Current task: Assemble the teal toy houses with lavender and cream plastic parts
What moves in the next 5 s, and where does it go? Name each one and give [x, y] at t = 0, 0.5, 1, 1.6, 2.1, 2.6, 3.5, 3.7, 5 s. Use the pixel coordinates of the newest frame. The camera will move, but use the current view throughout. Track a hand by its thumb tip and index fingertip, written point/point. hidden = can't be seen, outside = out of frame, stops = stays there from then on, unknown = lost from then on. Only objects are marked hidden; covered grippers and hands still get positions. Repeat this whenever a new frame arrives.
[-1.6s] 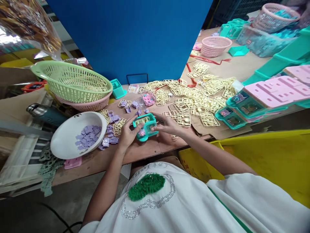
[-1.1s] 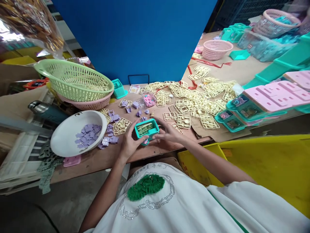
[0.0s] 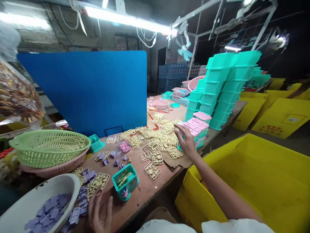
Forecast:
pink toy house lid: hidden hidden hidden hidden hidden [158, 120] [156, 116] [158, 113] [121, 178]
left hand: [109, 197]/[105, 190] [116, 203]/[112, 194] [115, 203]/[111, 195] [115, 203]/[111, 195] [115, 205]/[112, 196] [115, 206]/[113, 197] unknown
right hand: [174, 132]/[171, 126] [166, 150]/[161, 143] [160, 156]/[154, 152] [151, 122]/[152, 120] [152, 117]/[153, 117] [158, 115]/[160, 115] [153, 115]/[156, 115] [153, 113]/[155, 112] [126, 188]/[113, 175]

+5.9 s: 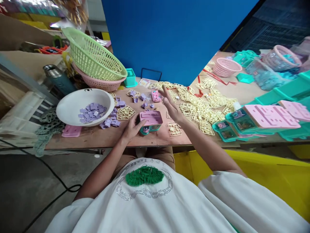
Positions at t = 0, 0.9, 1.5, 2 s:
teal toy house: [150, 126] [146, 130] stops
pink toy house lid: [151, 118] [148, 119] [148, 119] [145, 125]
left hand: [147, 118]/[146, 113] [149, 130]/[145, 122] [141, 122]/[144, 124] [142, 129]/[137, 116]
right hand: [154, 106]/[146, 97] [160, 119]/[149, 118] [159, 120]/[151, 116] [154, 141]/[154, 115]

